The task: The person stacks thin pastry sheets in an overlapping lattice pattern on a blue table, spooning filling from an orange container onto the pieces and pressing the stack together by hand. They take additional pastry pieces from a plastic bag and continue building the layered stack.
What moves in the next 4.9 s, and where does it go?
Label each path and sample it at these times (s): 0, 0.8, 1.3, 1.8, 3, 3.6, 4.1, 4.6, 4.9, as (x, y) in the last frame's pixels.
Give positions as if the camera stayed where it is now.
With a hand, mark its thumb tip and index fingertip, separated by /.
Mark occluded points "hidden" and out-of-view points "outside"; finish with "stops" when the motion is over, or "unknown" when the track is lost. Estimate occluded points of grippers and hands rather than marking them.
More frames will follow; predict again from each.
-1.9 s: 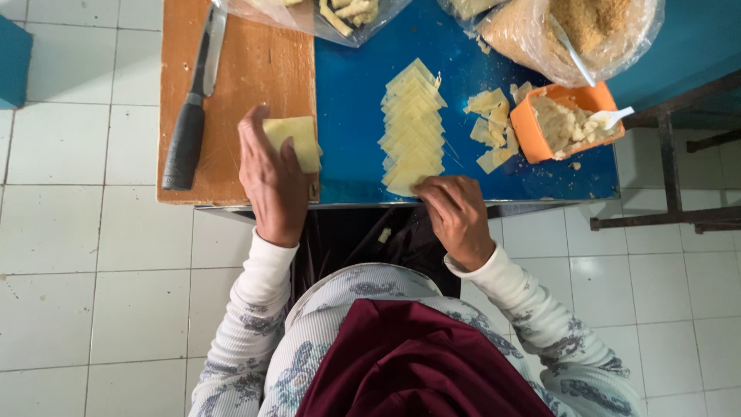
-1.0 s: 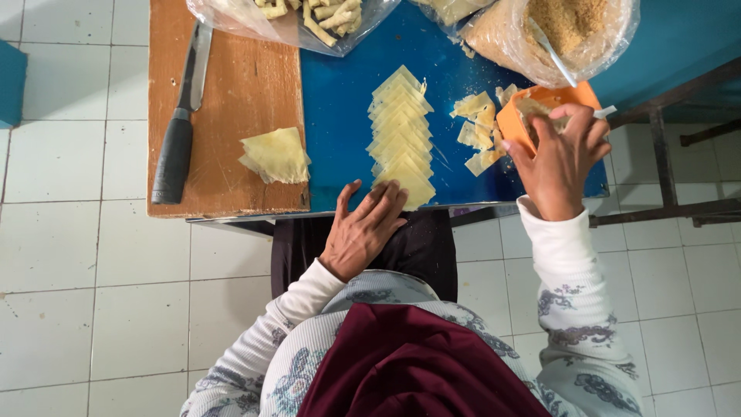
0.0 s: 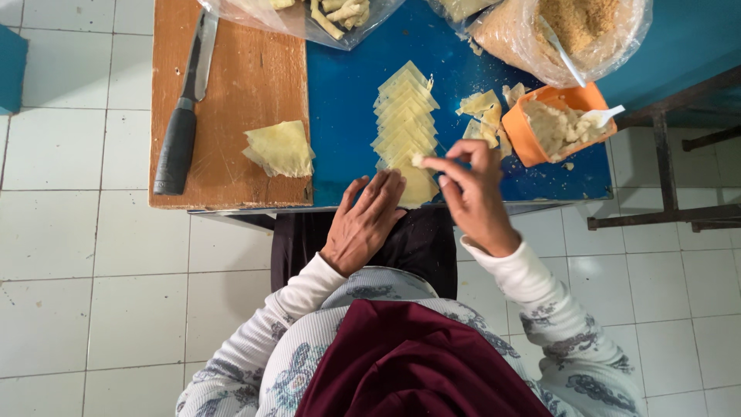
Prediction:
left hand: (401, 214)/(401, 179) (404, 213)/(401, 185) (419, 229)/(397, 195) (405, 194)/(394, 142) (416, 181)/(397, 154) (410, 156)/(398, 113) (411, 151)/(399, 115) (411, 150)/(399, 114) (413, 153)/(401, 123)
right hand: (445, 177)/(426, 161) (440, 182)/(402, 163) (449, 162)/(412, 137) (452, 160)/(406, 132) (453, 129)/(415, 102) (453, 111)/(426, 87) (452, 124)/(413, 110) (477, 109)/(420, 97) (450, 116)/(408, 108)

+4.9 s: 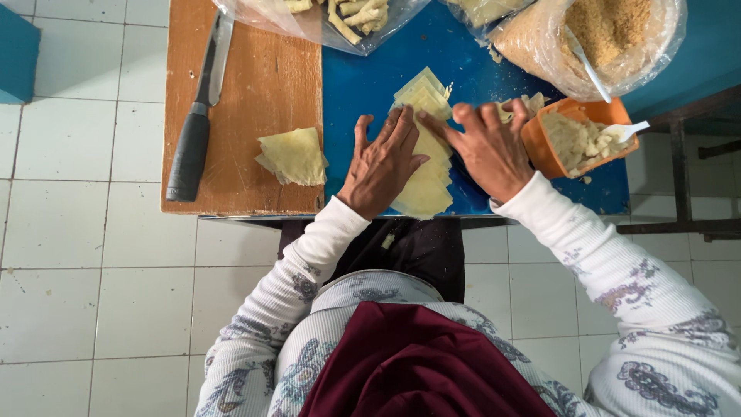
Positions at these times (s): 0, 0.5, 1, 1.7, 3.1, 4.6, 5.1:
white plastic spoon: (586, 65) (586, 65) (586, 65) (586, 65) (579, 57) (444, 191) (444, 196)
left hand: (425, 158)/(414, 127) (428, 158)/(414, 131) (429, 156)/(414, 127) (430, 158)/(414, 130) (423, 136)/(417, 108) (398, 201)/(386, 202) (405, 195)/(397, 194)
right hand: (465, 122)/(422, 113) (477, 93)/(416, 80) (464, 91)/(417, 69) (464, 90)/(419, 62) (588, 89)/(600, 80) (476, 192)/(476, 187) (478, 198)/(479, 196)

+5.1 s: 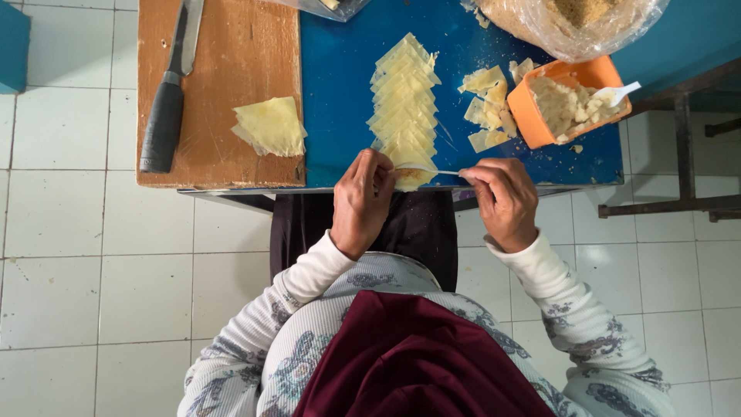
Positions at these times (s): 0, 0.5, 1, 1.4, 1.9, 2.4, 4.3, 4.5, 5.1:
white plastic spoon: (433, 171) (592, 17) (581, 35) (581, 35) (581, 35) (581, 35) (581, 35) (581, 32) (580, 26)
left hand: (394, 172)/(385, 170) (398, 190)/(396, 168) (396, 183)/(394, 168) (395, 181)/(399, 167) (391, 176)/(401, 163) (403, 169)/(399, 164) (422, 195)/(420, 154) (421, 198)/(421, 158) (418, 202)/(424, 163)
right hand: (468, 173)/(469, 170) (603, 32)/(611, 4) (436, 196)/(444, 178) (415, 184)/(421, 168) (418, 170)/(419, 165) (413, 177)/(418, 167) unknown

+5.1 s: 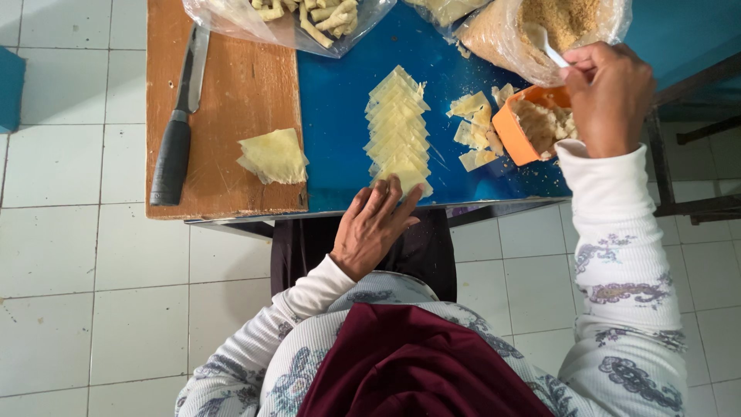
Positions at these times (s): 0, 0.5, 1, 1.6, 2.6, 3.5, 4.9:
white plastic spoon: (552, 52) (551, 52) (535, 80) (425, 183) hidden (549, 57) (549, 57)
left hand: (414, 220)/(418, 183) (413, 219)/(417, 183) (387, 193)/(371, 177) (377, 188)/(367, 184) (382, 184)/(385, 173) (399, 202)/(393, 173) (398, 195)/(397, 181)
right hand: (570, 73)/(570, 65) (573, 64)/(570, 58) (567, 108)/(563, 95) (455, 193)/(450, 183) (553, 56)/(554, 34) (426, 190)/(433, 179) (409, 186)/(409, 177)

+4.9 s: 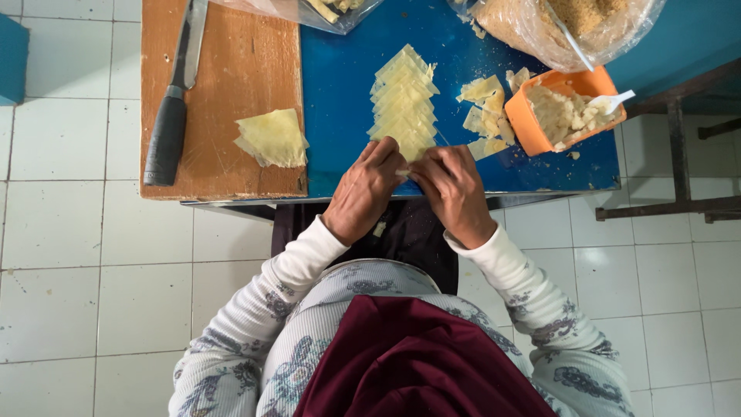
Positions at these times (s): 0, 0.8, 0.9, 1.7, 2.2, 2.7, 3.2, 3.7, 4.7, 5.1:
white plastic spoon: (568, 39) (568, 39) (568, 39) (568, 39) (568, 39) (568, 36) (567, 33) (575, 31) (422, 161) (531, 86)
thin pastry wrapper: (404, 171) (402, 168) (403, 168) (412, 162) (410, 104) hidden hidden hidden hidden hidden
left hand: (403, 182)/(402, 168) (398, 158)/(395, 156) (401, 162)/(397, 157) (409, 191)/(405, 158) (418, 197)/(416, 156) (419, 199)/(417, 156) (416, 201)/(416, 158) (407, 196)/(408, 160) (383, 168)/(376, 166) (385, 166)/(381, 168)
right hand: (414, 174)/(414, 164) (409, 169)/(413, 159) (409, 168)/(411, 158) (427, 131)/(402, 101) (400, 97)/(402, 49) outside (584, 52)/(584, 45) (603, 46)/(594, 34) (458, 166)/(447, 161) (565, 110)/(548, 105)

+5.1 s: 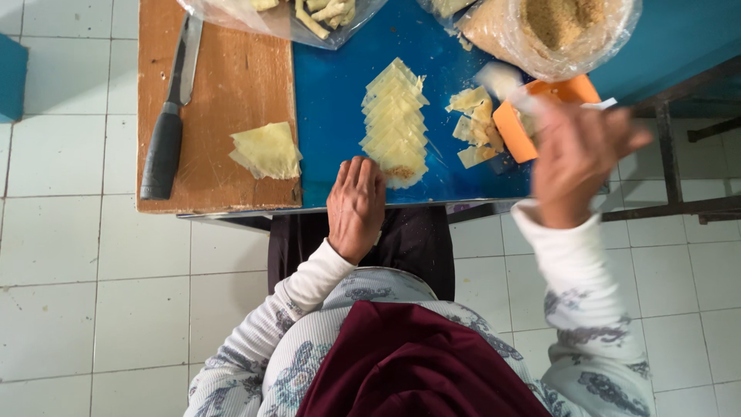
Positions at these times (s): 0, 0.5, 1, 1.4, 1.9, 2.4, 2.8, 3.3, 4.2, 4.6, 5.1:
white plastic spoon: (519, 95) (552, 42) stops
left hand: (379, 176)/(375, 177) (391, 181)/(386, 168) (398, 195)/(391, 164) (400, 194)/(392, 157) (400, 195)/(392, 160) (399, 194)/(393, 160) (400, 196)/(394, 161) (395, 177)/(395, 166) (398, 168)/(393, 165) (388, 167)/(393, 159) (379, 193)/(391, 174)
right hand: (552, 117)/(536, 113) (512, 112)/(496, 104) (428, 171)/(431, 166) (428, 170)/(434, 165) (428, 168)/(435, 168) (427, 168)/(433, 167) (420, 180)/(416, 166) (416, 165)/(419, 157) (408, 164)/(410, 160) (406, 168)/(408, 161) (406, 162)/(408, 159)

